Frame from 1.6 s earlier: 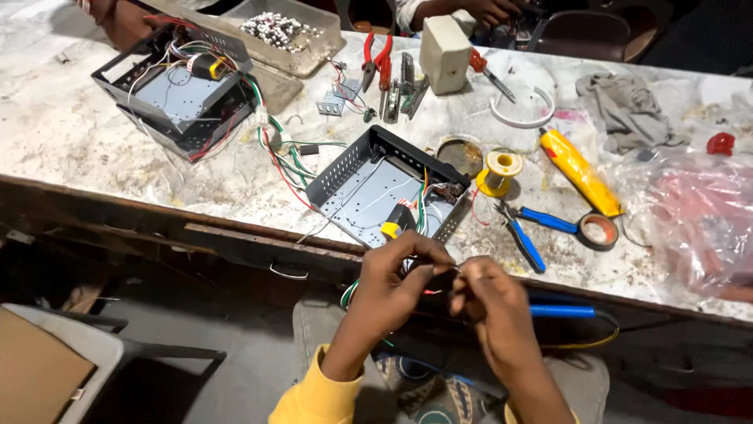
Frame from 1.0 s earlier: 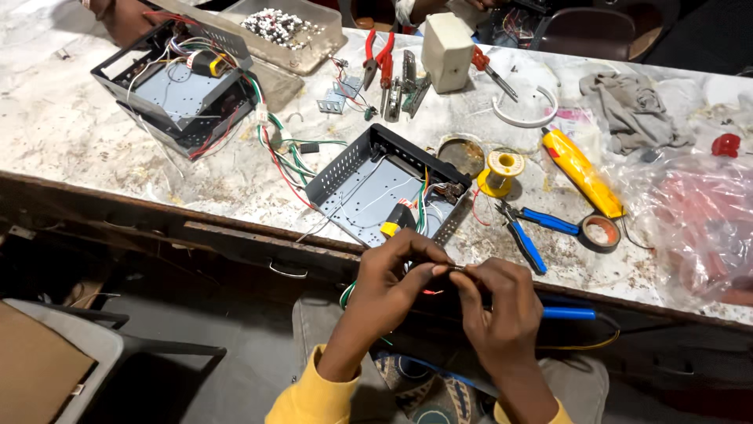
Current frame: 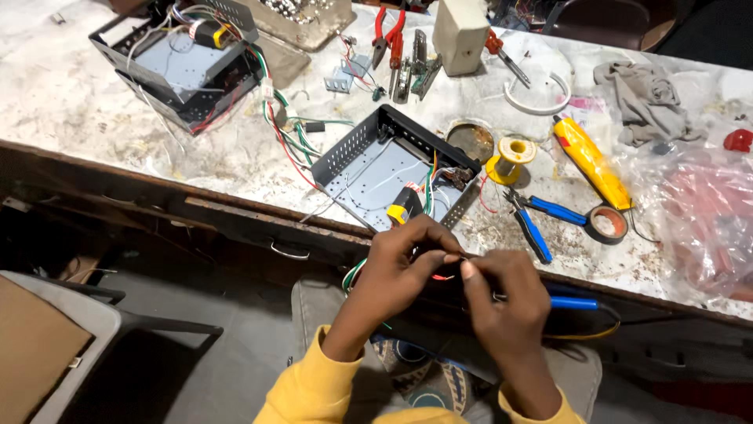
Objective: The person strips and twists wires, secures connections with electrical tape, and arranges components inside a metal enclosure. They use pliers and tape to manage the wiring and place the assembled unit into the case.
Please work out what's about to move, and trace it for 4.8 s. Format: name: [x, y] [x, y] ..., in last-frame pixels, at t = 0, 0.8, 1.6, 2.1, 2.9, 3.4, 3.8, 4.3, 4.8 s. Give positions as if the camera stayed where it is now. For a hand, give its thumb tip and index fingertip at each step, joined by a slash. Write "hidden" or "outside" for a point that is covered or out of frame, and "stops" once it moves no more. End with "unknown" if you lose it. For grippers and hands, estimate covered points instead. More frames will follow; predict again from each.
red and black wire leads: [460, 256] [458, 259] [445, 253] [438, 252] [451, 252] [455, 255] [448, 251] [429, 265] [440, 261]
left hand: [445, 256]/[450, 249] [436, 260]/[447, 248] [412, 270]/[431, 240] [415, 272]/[424, 243] [413, 268]/[438, 242] [417, 273]/[437, 249] [425, 258]/[433, 242] [425, 237]/[420, 227] [423, 266]/[428, 254]
right hand: [473, 267]/[481, 266] [472, 263]/[464, 268] [459, 251]/[443, 268] [446, 251]/[454, 244] [464, 264]/[473, 254] [474, 254]/[454, 271] [470, 259]/[462, 255] [443, 274]/[448, 267] [450, 270]/[459, 260]

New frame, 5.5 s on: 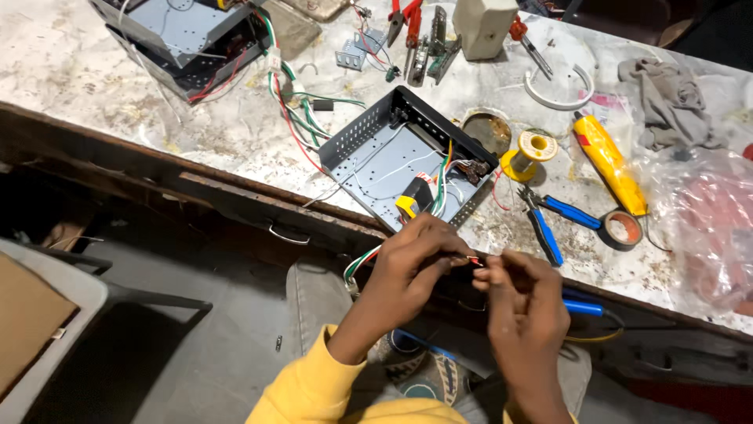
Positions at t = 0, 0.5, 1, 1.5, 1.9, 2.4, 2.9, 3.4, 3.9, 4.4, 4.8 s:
blue-handled wire cutters: [544, 213] [544, 213] [544, 213] [537, 216] [546, 215] [464, 261] [462, 260] [465, 259] [462, 262] [462, 265] [466, 277]
red and black wire leads: [474, 260] [469, 258] [441, 236] [450, 234] [452, 231] [447, 240] [445, 241] [446, 240] [448, 240] stops
left hand: [445, 263]/[462, 252] [442, 262]/[457, 248] [430, 241]/[442, 233] [441, 237]/[453, 232] [440, 237]/[450, 231] [438, 244]/[452, 237] [436, 246]/[449, 237] [438, 244]/[450, 239] [438, 246]/[449, 241] [436, 245]/[450, 238] [437, 250]/[452, 245]
right hand: [498, 271]/[511, 255] [478, 271]/[484, 266] [537, 226]/[579, 200] [517, 231]/[549, 193] [538, 221]/[555, 196] [461, 275]/[470, 252] [461, 275]/[464, 252] [466, 275]/[464, 255] [465, 273]/[451, 257] [458, 276]/[444, 265] [432, 281]/[441, 266]

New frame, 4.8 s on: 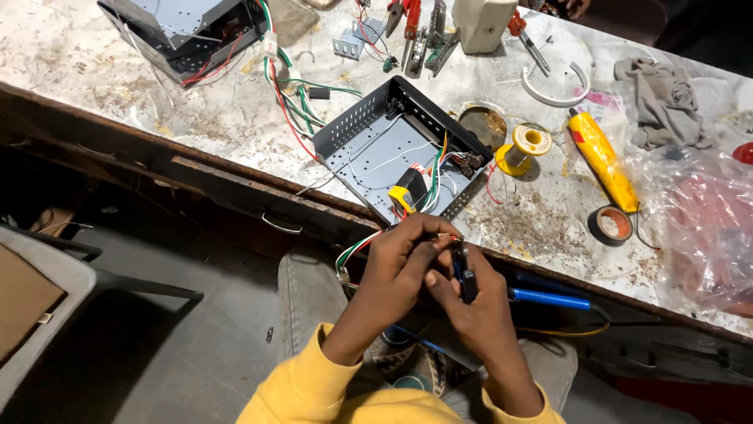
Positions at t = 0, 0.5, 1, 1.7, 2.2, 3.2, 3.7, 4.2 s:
blue-handled wire cutters: [464, 271] [467, 267] [463, 260] [467, 259] [475, 268] [485, 267] stops
left hand: [436, 243]/[452, 238] [442, 240]/[455, 232] [441, 241]/[453, 227] [450, 262]/[457, 231] [444, 262]/[459, 237] [451, 250]/[453, 249] stops
right hand: [429, 274]/[439, 260] [445, 265]/[453, 254] [451, 276]/[454, 248] [459, 278]/[449, 258] [449, 272]/[449, 259] [470, 269]/[488, 223] [468, 268]/[486, 229] [459, 271]/[467, 247]

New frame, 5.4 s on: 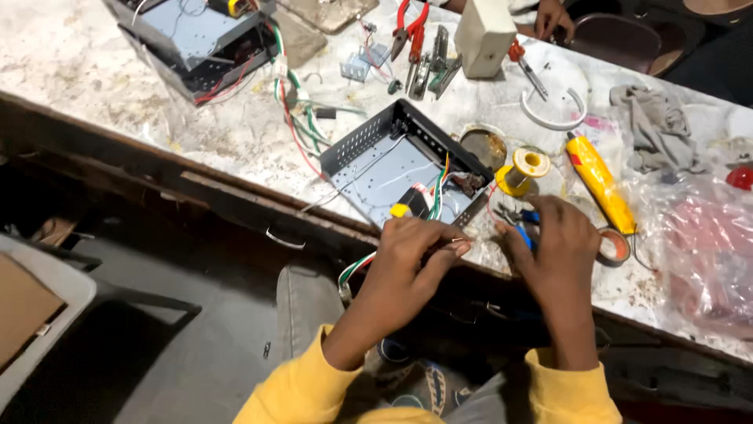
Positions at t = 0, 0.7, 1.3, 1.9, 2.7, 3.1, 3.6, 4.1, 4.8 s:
red and black wire leads: [459, 241] [452, 224] [461, 233] [476, 238] [479, 258] [483, 255] [492, 255] [493, 253] [499, 257]
small metal stapler-like tool: [438, 52] [407, 82] [616, 24] [697, 162] stops
left hand: [460, 252]/[460, 245] [455, 246]/[459, 237] [451, 244]/[453, 239] [455, 245]/[462, 240] [464, 264]/[472, 253] [462, 258]/[468, 249] [459, 260]/[469, 248] [457, 259]/[469, 251] [468, 263]/[477, 251]
right hand: [503, 228]/[532, 202] [420, 98]/[432, 69] [615, 85]/[624, 49] [526, 275]/[535, 261] [498, 255]/[472, 270] [487, 271]/[488, 264] [485, 269]/[498, 253] [480, 274]/[487, 267] [495, 274]/[510, 267]

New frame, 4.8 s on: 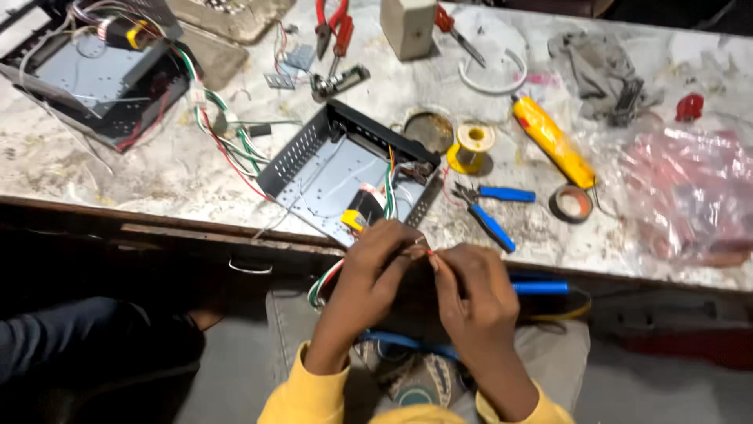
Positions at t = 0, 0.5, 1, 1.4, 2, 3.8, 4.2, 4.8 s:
red and black wire leads: [426, 250] [424, 247] [422, 249] [405, 250] [404, 255] [354, 242] [363, 252] [395, 281]
left hand: [412, 256]/[418, 242] [407, 253]/[416, 244] [410, 253]/[414, 247] [401, 251]/[406, 238] [404, 251]/[409, 240] [224, 254]/[214, 231] [360, 252]/[351, 222] [397, 275]/[392, 256]
right hand: [442, 261]/[453, 252] [451, 259]/[453, 244] [460, 259]/[434, 261] [433, 261]/[438, 243] [431, 259]/[439, 249] unknown

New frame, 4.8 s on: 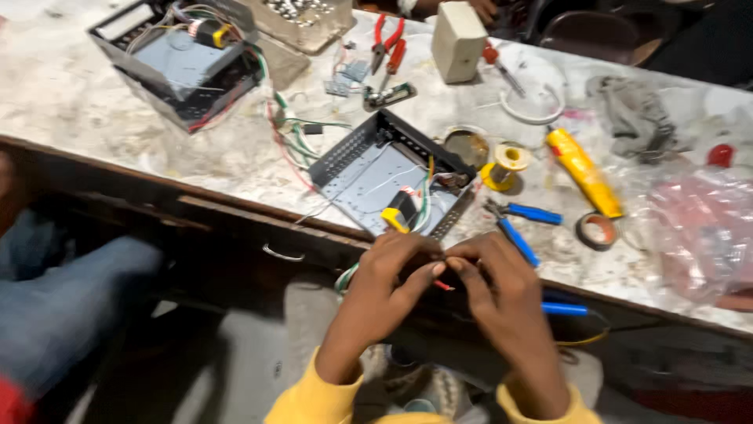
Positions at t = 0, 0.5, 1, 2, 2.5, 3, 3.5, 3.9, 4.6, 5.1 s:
blue-handled wire cutters: [515, 220] [502, 223] [502, 229] [504, 239] [502, 233] [502, 233] [502, 233] [502, 233] [502, 233] [536, 267]
red and black wire leads: [442, 265] [420, 273] [394, 255] stops
left hand: [435, 269]/[432, 253] [426, 248]/[424, 239] [306, 254]/[329, 226] [263, 271]/[312, 243] [360, 280]/[413, 310] [554, 405]/[532, 366] [402, 314]/[385, 315] [373, 317]/[354, 324] outside [432, 233]/[427, 208]
right hand: [456, 261]/[458, 255] [492, 230]/[511, 201] [488, 230]/[504, 208] [490, 233]/[503, 220] [517, 257]/[528, 252] [526, 350]/[498, 350] [511, 304]/[511, 300] [750, 274]/outside [632, 417]/outside [516, 272]/[547, 242]

